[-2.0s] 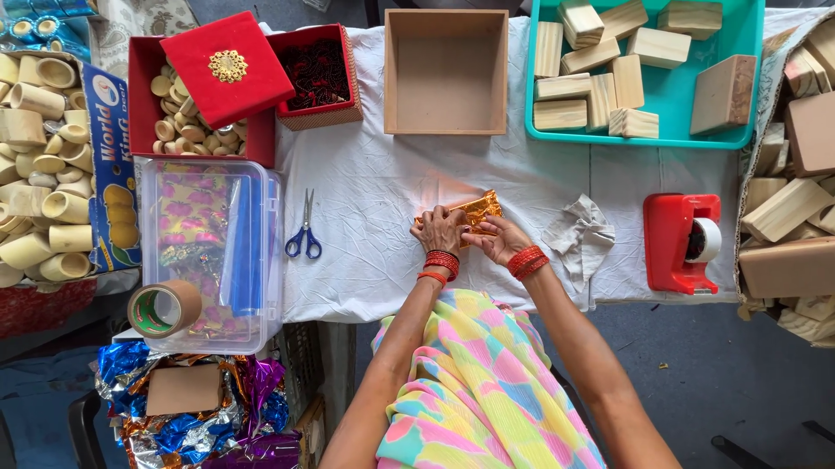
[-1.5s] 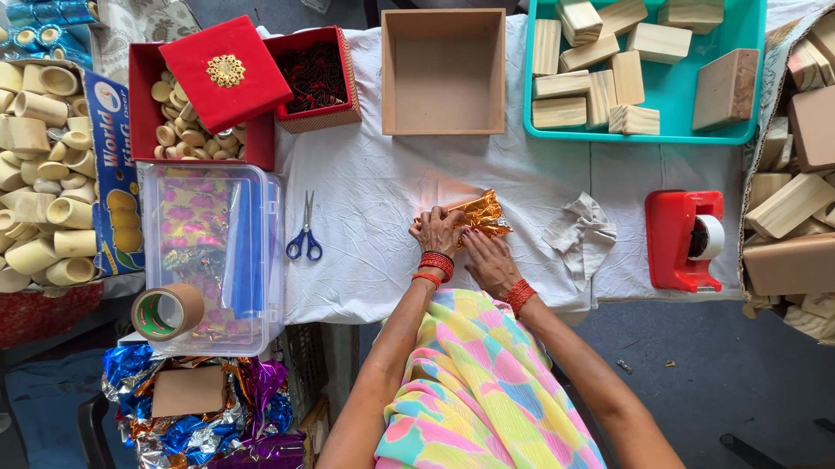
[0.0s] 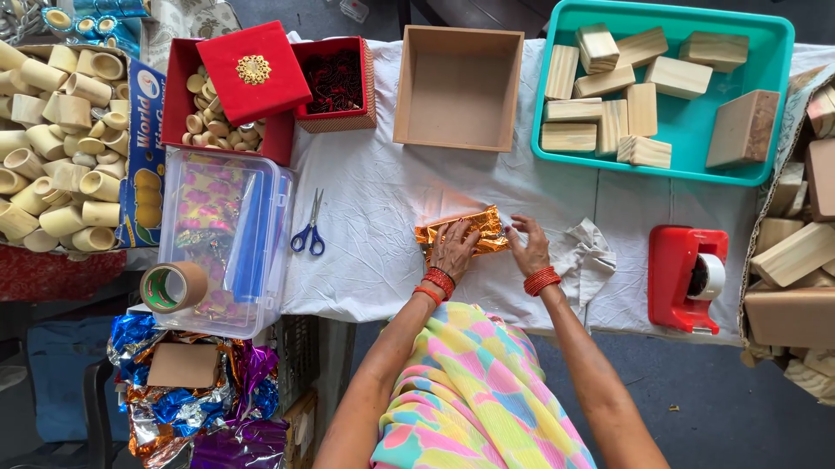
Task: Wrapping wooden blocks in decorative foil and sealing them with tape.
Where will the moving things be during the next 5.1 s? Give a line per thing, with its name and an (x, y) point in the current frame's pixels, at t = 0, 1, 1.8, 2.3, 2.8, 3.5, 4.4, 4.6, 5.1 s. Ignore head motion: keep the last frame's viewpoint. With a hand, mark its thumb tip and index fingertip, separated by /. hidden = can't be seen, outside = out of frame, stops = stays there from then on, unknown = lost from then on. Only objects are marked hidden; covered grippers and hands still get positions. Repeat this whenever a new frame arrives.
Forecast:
wooden block wrapped in orange foil: (463, 232) (471, 270) (465, 277) (469, 275) (469, 286) (469, 287) (469, 293) stops
left hand: (472, 245)/(476, 232) (449, 250)/(445, 242) (461, 245)/(448, 225) (462, 249)/(454, 239) (468, 267)/(466, 251) (464, 258)/(467, 251) (468, 260)/(465, 248) (467, 260)/(460, 252) (465, 260)/(461, 256)
right hand: (509, 227)/(512, 220) (462, 281)/(499, 242) (472, 266)/(476, 240) (491, 260)/(507, 239) (484, 269)/(491, 250) (483, 260)/(488, 250) (481, 257)/(483, 257) stops

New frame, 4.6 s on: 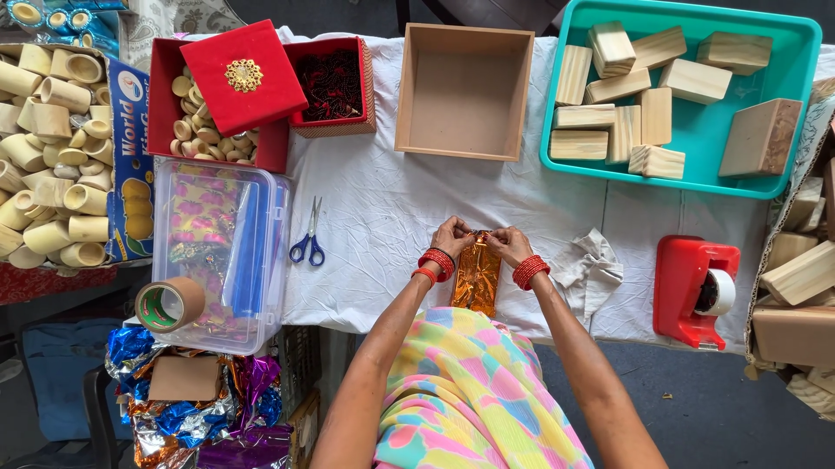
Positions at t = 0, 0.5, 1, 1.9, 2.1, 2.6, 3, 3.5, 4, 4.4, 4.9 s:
wooden block wrapped in orange foil: (476, 274) (476, 273) (475, 273) (479, 275) (481, 274) (480, 275) (481, 277) (481, 277) (484, 270) (488, 247) (491, 245)
left hand: (474, 238)/(467, 230) (472, 239)/(468, 234) (470, 235)/(461, 234) (474, 248)/(469, 240) (475, 247)/(474, 242) (474, 248)/(477, 244) (477, 253)/(476, 249) (478, 248)/(473, 256) (480, 274)/(475, 257) (482, 261)/(478, 249) (492, 266)/(485, 243)
right hand: (487, 238)/(489, 237) (484, 239)/(488, 237) (490, 235)/(489, 238) (492, 249)/(498, 240) (493, 250)/(494, 242) (492, 253)/(492, 248) (494, 254)/(493, 251) (494, 259)/(493, 257) (500, 274)/(495, 260) (502, 265)/(499, 253) (499, 263)/(496, 251)

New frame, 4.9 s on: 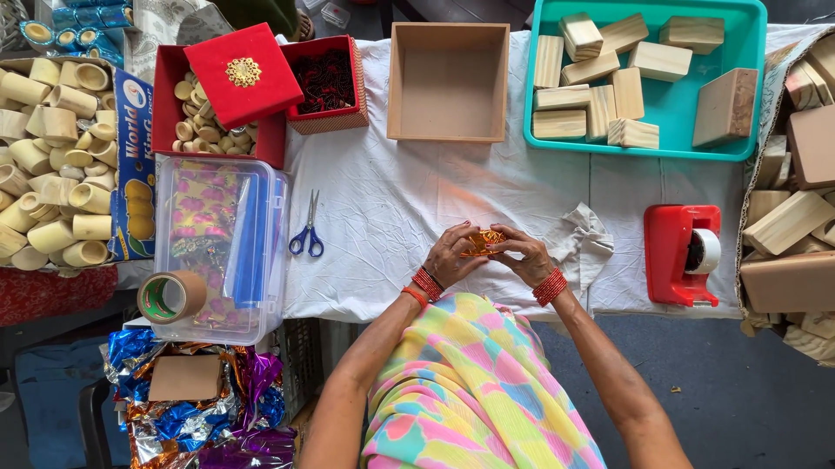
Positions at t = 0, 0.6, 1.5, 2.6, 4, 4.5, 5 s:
strip of clear tape: hidden hidden hidden (702, 293) (691, 308) (690, 317) (630, 318)
right hand: (492, 259)/(488, 247) (491, 260)/(486, 247) (720, 308)/(719, 310) (720, 303)/(713, 303) (706, 318)/(701, 313) (698, 321)/(694, 314) (647, 321)/(643, 318)

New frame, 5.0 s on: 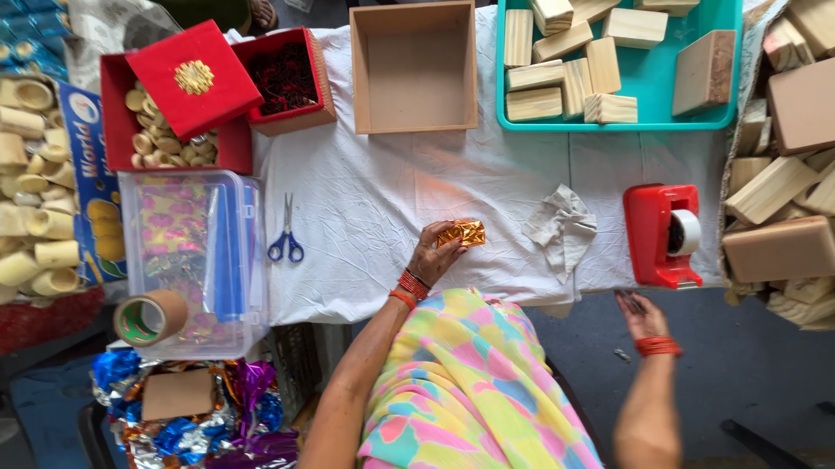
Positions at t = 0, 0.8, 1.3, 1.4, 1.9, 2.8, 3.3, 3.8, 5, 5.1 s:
strip of clear tape: (624, 294) (483, 262) (477, 242) (475, 245) (460, 242) (459, 244) (459, 245) hidden hidden hidden
left hand: (464, 253)/(460, 242) (455, 259)/(458, 239) (444, 233)/(458, 235) (444, 230)/(458, 234) (446, 225)/(460, 232) (459, 243)/(458, 235) (459, 242)/(458, 223) (459, 239)/(458, 222) (465, 267)/(457, 208) (467, 269)/(460, 211)
right hand: (641, 296)/(637, 294) (491, 265)/(487, 257) (484, 246)/(484, 237) (479, 252)/(480, 242) (466, 252)/(466, 244) (463, 253)/(464, 247) (463, 253)/(465, 249) (467, 256)/(480, 253) (474, 246)/(489, 236) (474, 245)/(489, 234)

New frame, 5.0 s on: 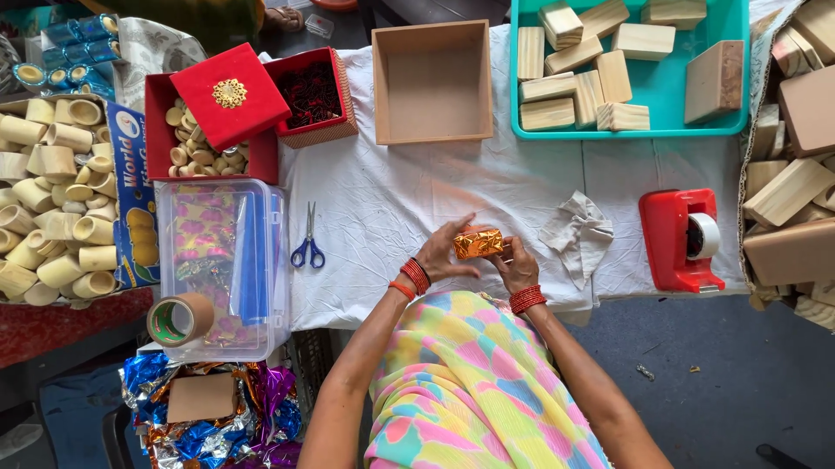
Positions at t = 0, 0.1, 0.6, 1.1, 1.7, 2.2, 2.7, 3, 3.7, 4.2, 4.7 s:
wooden block wrapped in orange foil: (479, 244) (482, 244) (469, 231) (465, 237) (462, 231) (473, 226) (482, 237) stops
left hand: (480, 271)/(473, 212) (482, 274)/(476, 216) (443, 225)/(439, 222) (461, 259)/(443, 227) (477, 260)/(477, 203) (501, 248)/(455, 207) (474, 253)/(459, 209) (477, 251)/(470, 216) (484, 240)/(475, 219) stops
right hand: (487, 253)/(502, 244) (487, 252)/(502, 242) (512, 248)/(518, 237) (506, 251)/(511, 237) (498, 252)/(494, 246) (499, 239)/(488, 232) (513, 238)/(520, 230) (503, 254)/(511, 233) (496, 247)/(495, 241) (497, 245)/(496, 238) (494, 239)/(514, 203)

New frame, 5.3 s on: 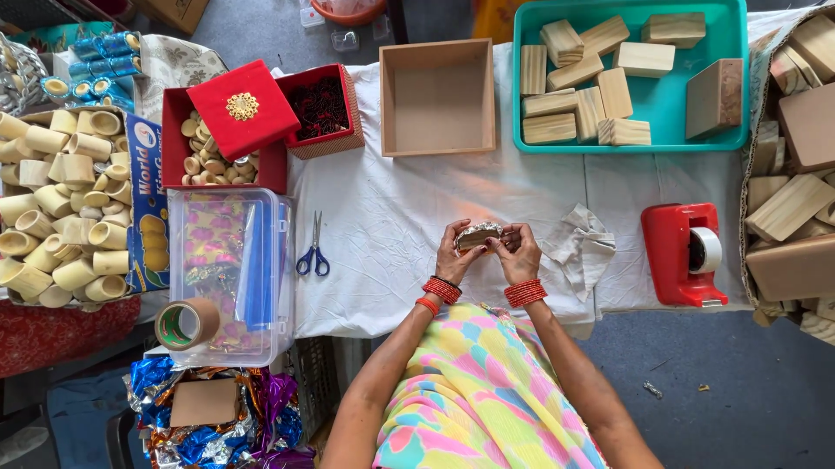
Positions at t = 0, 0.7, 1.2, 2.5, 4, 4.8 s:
left hand: (484, 249)/(468, 222) (487, 249)/(468, 221) (482, 247)/(446, 235) (464, 256)/(460, 238) (464, 246)/(451, 231) (469, 247)/(466, 238)
right hand: (490, 238)/(504, 232) (499, 244)/(501, 226) (490, 256)/(487, 244) (487, 257)/(479, 253) (492, 257)/(474, 240) (489, 257)/(473, 244)

